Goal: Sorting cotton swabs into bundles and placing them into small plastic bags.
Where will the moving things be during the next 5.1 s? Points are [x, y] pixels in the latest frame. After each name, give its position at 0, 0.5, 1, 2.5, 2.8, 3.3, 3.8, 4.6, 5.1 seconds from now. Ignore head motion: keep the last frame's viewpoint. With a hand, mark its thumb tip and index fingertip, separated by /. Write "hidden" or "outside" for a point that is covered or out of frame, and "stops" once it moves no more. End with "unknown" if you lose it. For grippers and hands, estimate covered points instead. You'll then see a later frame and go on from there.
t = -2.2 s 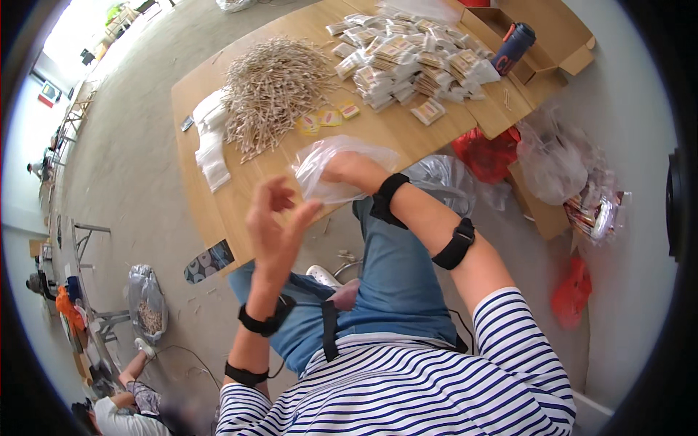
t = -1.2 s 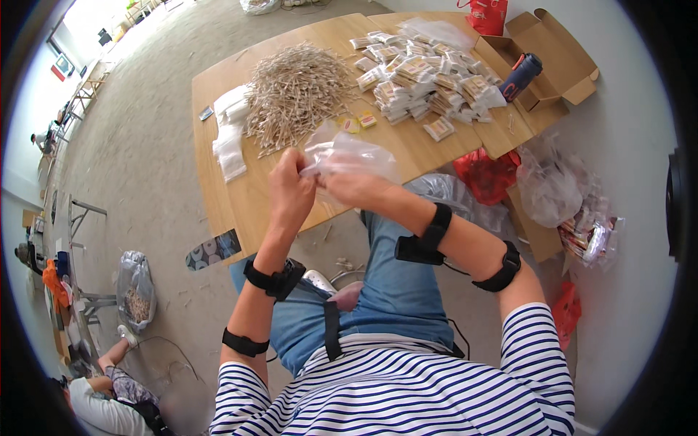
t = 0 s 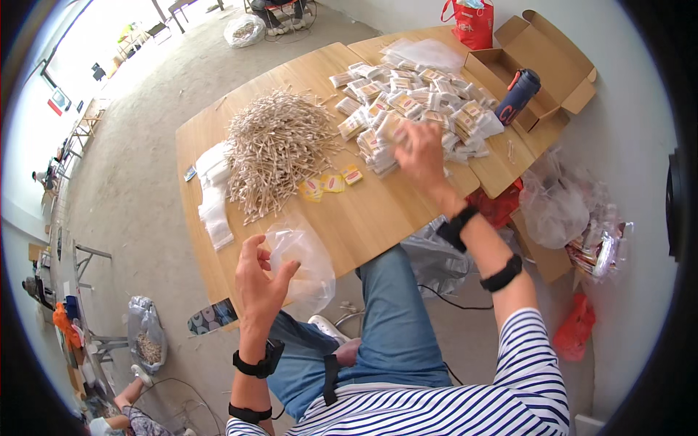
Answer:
clear plastic bag: [299, 262] [299, 262] [316, 259] [314, 267] [321, 273] [310, 261] [314, 248] [314, 248] [305, 274]
stack of cotton swab packets: [392, 129] [393, 196] stops
stack of cotton swab packets: hidden [392, 120] [373, 130] [368, 233] [317, 220] [317, 260] [334, 248] [334, 251] [332, 258]
left hand: [290, 264]/[264, 239] [289, 270]/[276, 245] [288, 252]/[285, 247] [289, 251]/[286, 246] [296, 250]/[292, 244] [294, 243]/[291, 242] [323, 250]/[318, 246] [342, 287]/[332, 289] [348, 303]/[345, 303]
right hand: [396, 150]/[401, 131] [394, 135]/[405, 112] [378, 153]/[382, 120] [375, 243]/[375, 227] [319, 260]/[316, 228] [323, 285]/[309, 260] [346, 264]/[342, 261] [328, 267]/[326, 263] [331, 281]/[321, 269]

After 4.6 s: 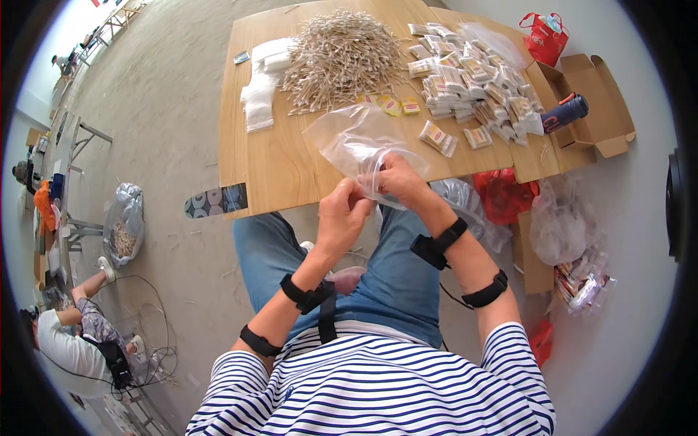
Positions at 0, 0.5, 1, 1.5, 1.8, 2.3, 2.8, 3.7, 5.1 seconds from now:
clear plastic bag: [362, 150] [345, 174] [359, 176] [366, 169] [345, 172] [348, 167] [350, 166] [374, 182] [369, 180]
stack of cotton swab packets: [373, 166] [364, 175] [363, 166] [353, 155] [332, 159] [338, 158] [338, 157] [353, 164] [343, 168]
left hand: [373, 201]/[361, 201] [380, 214]/[377, 214] [384, 245]/[381, 240] [366, 195]/[371, 189] [369, 188]/[381, 185] [401, 210]/[405, 214] [375, 195]/[380, 185] [370, 198]/[364, 188] [362, 197]/[366, 195]
right hand: [362, 179]/[360, 176] [357, 196]/[348, 184] [354, 173]/[355, 159] [347, 169]/[344, 153] [338, 171]/[341, 151] [340, 170]/[349, 148] [337, 167]/[342, 148] [355, 176]/[354, 168] [365, 193]/[359, 178]

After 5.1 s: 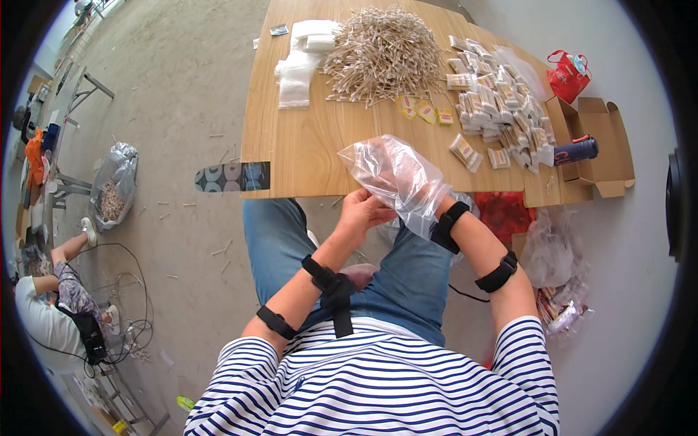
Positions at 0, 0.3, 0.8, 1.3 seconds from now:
left hand: [387, 195]/[389, 194] [386, 192]/[390, 190] [378, 184]/[384, 186] [378, 200]/[381, 199]
right hand: [389, 192]/[385, 177] [379, 190]/[374, 175] [390, 201]/[384, 186] [373, 185]/[366, 172]

